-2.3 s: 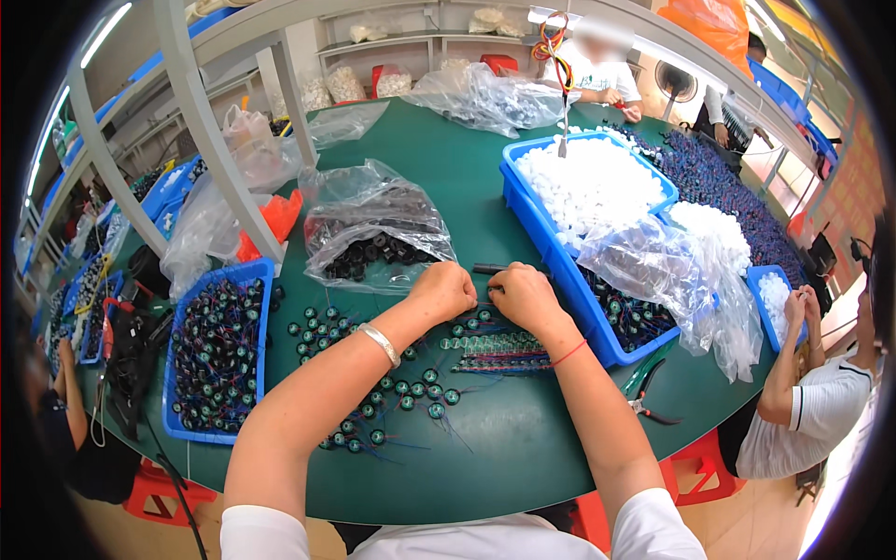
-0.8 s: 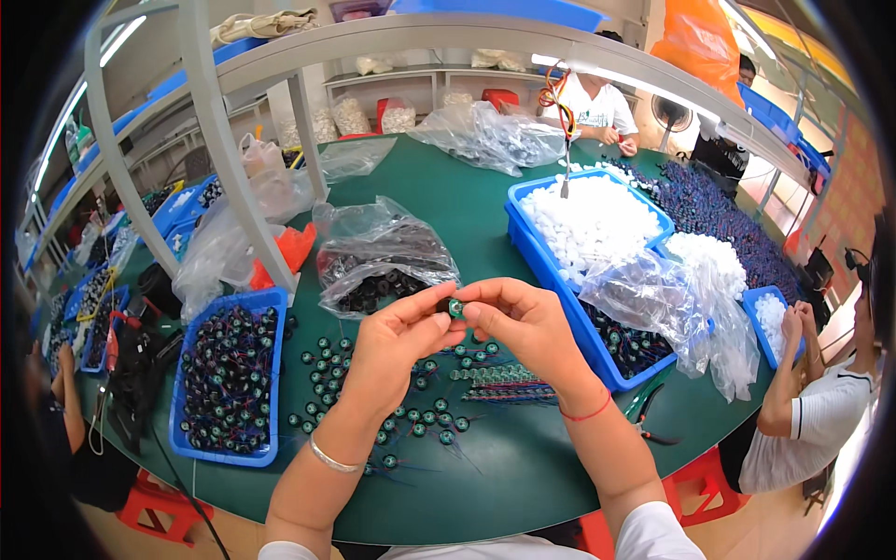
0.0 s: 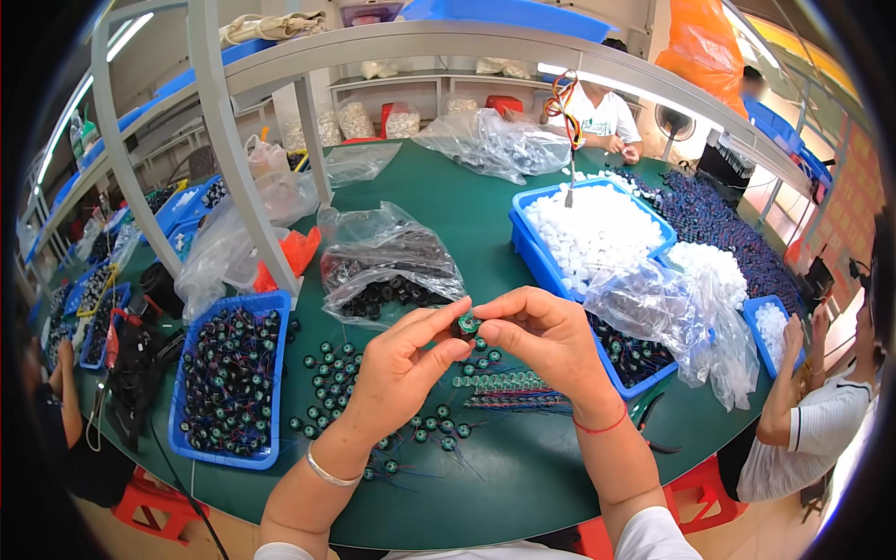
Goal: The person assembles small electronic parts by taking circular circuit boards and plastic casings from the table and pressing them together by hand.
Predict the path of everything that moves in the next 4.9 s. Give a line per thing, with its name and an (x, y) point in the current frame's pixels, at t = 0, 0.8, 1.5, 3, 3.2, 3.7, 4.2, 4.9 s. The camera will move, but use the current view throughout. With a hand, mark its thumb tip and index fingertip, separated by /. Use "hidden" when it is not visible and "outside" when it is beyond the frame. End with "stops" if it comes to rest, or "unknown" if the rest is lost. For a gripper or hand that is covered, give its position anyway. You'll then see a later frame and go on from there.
round green circuit board: (468, 325) (450, 329) (527, 282) (462, 327) (465, 327) (472, 331) (466, 333) (461, 339)
left hand: (460, 346)/(466, 303) (451, 334)/(454, 306) (471, 322)/(471, 315) (453, 340)/(458, 312) (452, 345)/(452, 304) (450, 345)/(461, 313) (450, 346)/(459, 315) (452, 353)/(465, 317)
right hand: (485, 331)/(480, 312) (469, 343)/(463, 323) (532, 290)/(534, 275) (471, 325)/(466, 306) (472, 329)/(473, 333) (479, 324)/(481, 341) (471, 331)/(479, 342) (470, 348)/(475, 340)

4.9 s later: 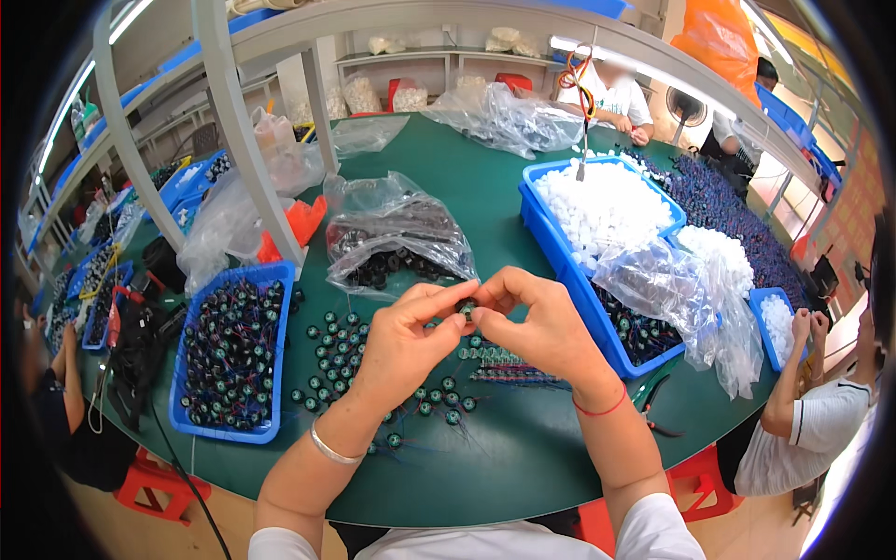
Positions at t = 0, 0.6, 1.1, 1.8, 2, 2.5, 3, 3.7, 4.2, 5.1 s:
panel of wired green circuit boards: (512, 365) (512, 365) (512, 365) (512, 365) (512, 365) (529, 379) (555, 377) (545, 375) (537, 380) (596, 407)
narrow strip of wired circuit boards: hidden hidden hidden hidden hidden hidden hidden hidden (533, 354) (504, 365)
round green circuit board: (468, 308) (466, 302) (453, 308) (439, 314) (439, 314) (439, 314) (439, 314) (439, 314) hidden hidden
round black plastic casing: (466, 308) (466, 302) (453, 308) (439, 314) (439, 314) (439, 314) (439, 314) (439, 314) hidden hidden
left hand: (459, 322)/(473, 285) (454, 318)/(463, 278) (330, 369)/(320, 324) (320, 459)/(315, 441) (317, 440)/(314, 421) (391, 283)/(394, 277) (424, 276)/(405, 223) (412, 279)/(414, 261) (401, 270)/(398, 258) (448, 353)/(452, 318)
right hand: (477, 316)/(483, 309) (475, 305)/(485, 301) (455, 301)/(459, 300) (528, 289)/(524, 280) (532, 311)/(531, 308) (540, 400)/(540, 369) (552, 401)/(564, 366) (552, 373)/(557, 360) (534, 354)/(545, 352) (489, 361)/(476, 340)

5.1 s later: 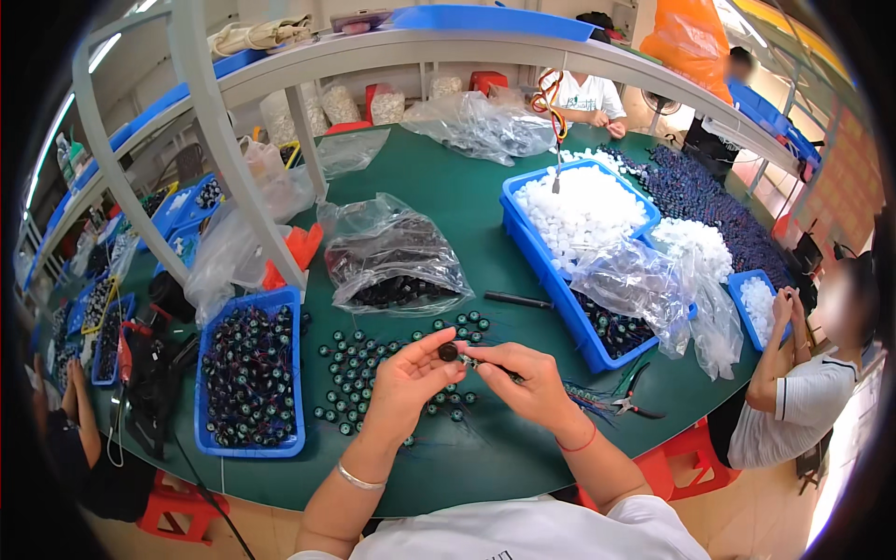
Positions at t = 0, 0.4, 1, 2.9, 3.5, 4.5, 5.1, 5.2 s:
narrow strip of wired circuit boards: (497, 370) (503, 369) (502, 374) (469, 422) (495, 389) (495, 378) (485, 340) (482, 346)
round black plastic casing: (448, 351) (463, 366) (464, 370) hidden (344, 451) (344, 451) hidden hidden
left hand: (449, 363)/(450, 331) (462, 380)/(463, 342) (449, 374)/(460, 355) (353, 453)/(348, 441) (386, 278)/(374, 264) (400, 290)/(396, 277) (435, 343)/(435, 317) (435, 353)/(438, 322)
right hand: (484, 367)/(472, 350) (490, 369)/(480, 351) (486, 377)/(478, 359) (462, 432)/(456, 416) (481, 395)/(480, 379) (481, 385)/(479, 370) (468, 342)/(463, 323) (464, 345)/(457, 324)

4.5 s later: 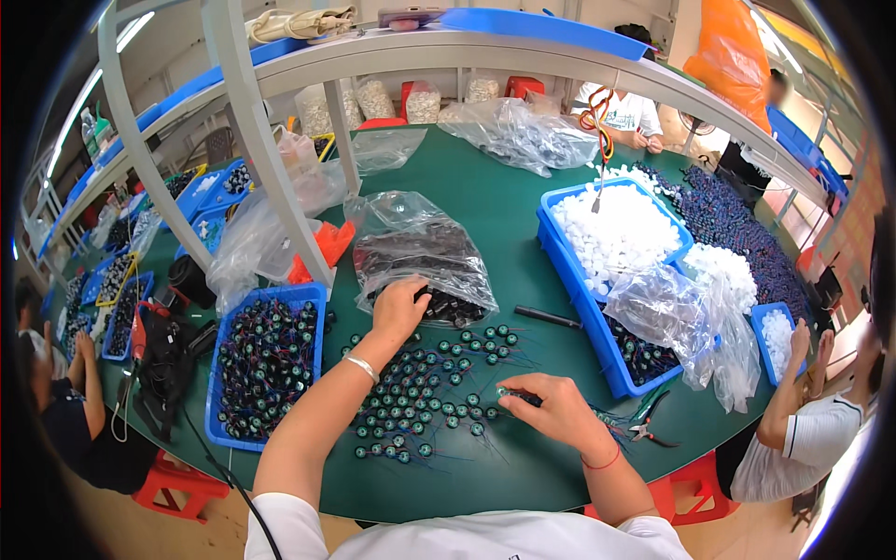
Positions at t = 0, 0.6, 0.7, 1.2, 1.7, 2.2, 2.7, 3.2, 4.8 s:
narrow strip of wired circuit boards: (521, 396) (516, 359) (514, 365) (514, 373) (516, 386) (528, 383) (538, 381) (456, 321) (473, 413)
round black plastic casing: hidden (470, 345) (470, 354) (471, 367) (476, 378) (475, 372) (354, 455) (348, 469) hidden
left hand: (430, 296)/(427, 282) (466, 357)/(467, 329) (466, 368)/(471, 336) (462, 377)/(472, 348) (462, 386)/(475, 359) (474, 374)/(475, 351) (351, 455)/(349, 438) (363, 461)/(359, 455) (438, 432)/(436, 399)
right hand: (506, 402)/(505, 386) (500, 359)/(496, 339) (496, 363)/(490, 341) (501, 375)/(494, 352) (496, 388)/(487, 365) (495, 386)/(497, 372) (526, 383)/(526, 368) (444, 329)/(446, 319) (464, 418)/(456, 391)

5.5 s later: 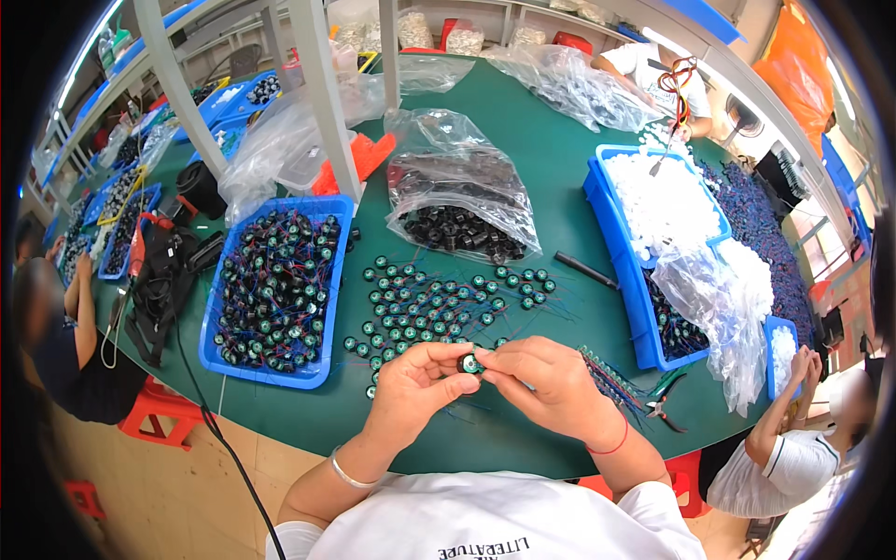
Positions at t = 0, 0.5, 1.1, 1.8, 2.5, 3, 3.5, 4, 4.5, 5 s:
narrow strip of wired circuit boards: (518, 378) (535, 328) (549, 282) (472, 317) (485, 350) (482, 361) (508, 316) (526, 281) (513, 252) (508, 248)
round black plastic casing: (470, 364) (477, 368) (340, 415) hidden hidden hidden hidden hidden hidden hidden
round black plastic casing: hidden hidden hidden (442, 312) (438, 349) (441, 352) (447, 355) (342, 388) (338, 412) hidden
left hand: (466, 380)/(467, 349) (460, 367)/(465, 352) (355, 409)/(349, 397) (403, 355)/(408, 323) (421, 355)/(434, 330) (425, 360)/(437, 337) (442, 362)/(443, 341) (337, 390)/(336, 380) (355, 400)/(352, 390) (343, 400)/(340, 385)
right hand: (493, 376)/(484, 356) (489, 382)/(492, 366) (536, 292)/(542, 274) (451, 322)/(446, 294) (470, 354)/(461, 329) (461, 363)/(454, 345) (462, 371)/(459, 351) (516, 290)/(518, 275) (508, 260)/(515, 251) (510, 254)/(516, 253)

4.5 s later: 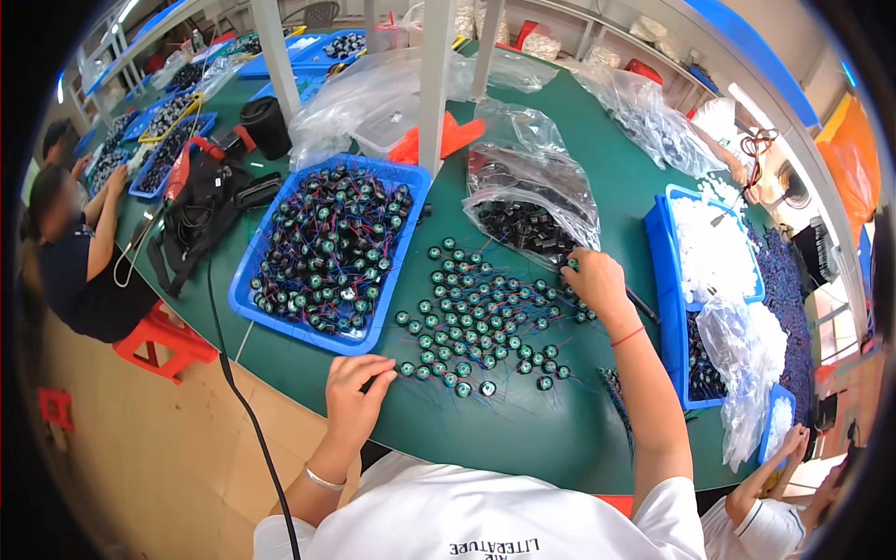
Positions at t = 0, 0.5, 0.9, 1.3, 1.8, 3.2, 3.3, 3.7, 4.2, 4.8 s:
narrow strip of wired circuit boards: (573, 265) (570, 260) (567, 264) (567, 294) (583, 359) hidden hidden hidden (633, 348) (664, 361)
round black plastic casing: hidden hidden hidden (549, 276) (518, 351) (509, 355) (519, 355) (521, 352) (459, 288) hidden
left hand: (391, 375)/(390, 365) (379, 373)/(380, 357) (388, 359)/(395, 342) (478, 335)/(481, 297) (511, 363)/(523, 324) (497, 358)/(500, 339) (508, 355)/(509, 336) (516, 351)/(509, 336) (461, 290)/(454, 265) (586, 373)/(587, 369)
right hand: (566, 271)/(574, 264) (571, 266)/(576, 266) (567, 269)/(568, 262) (558, 294)/(559, 280) (569, 360)/(563, 331) (535, 378)/(528, 349) (538, 380)/(533, 349) (528, 368)/(533, 348) (617, 347)/(626, 330) (654, 357)/(660, 343)

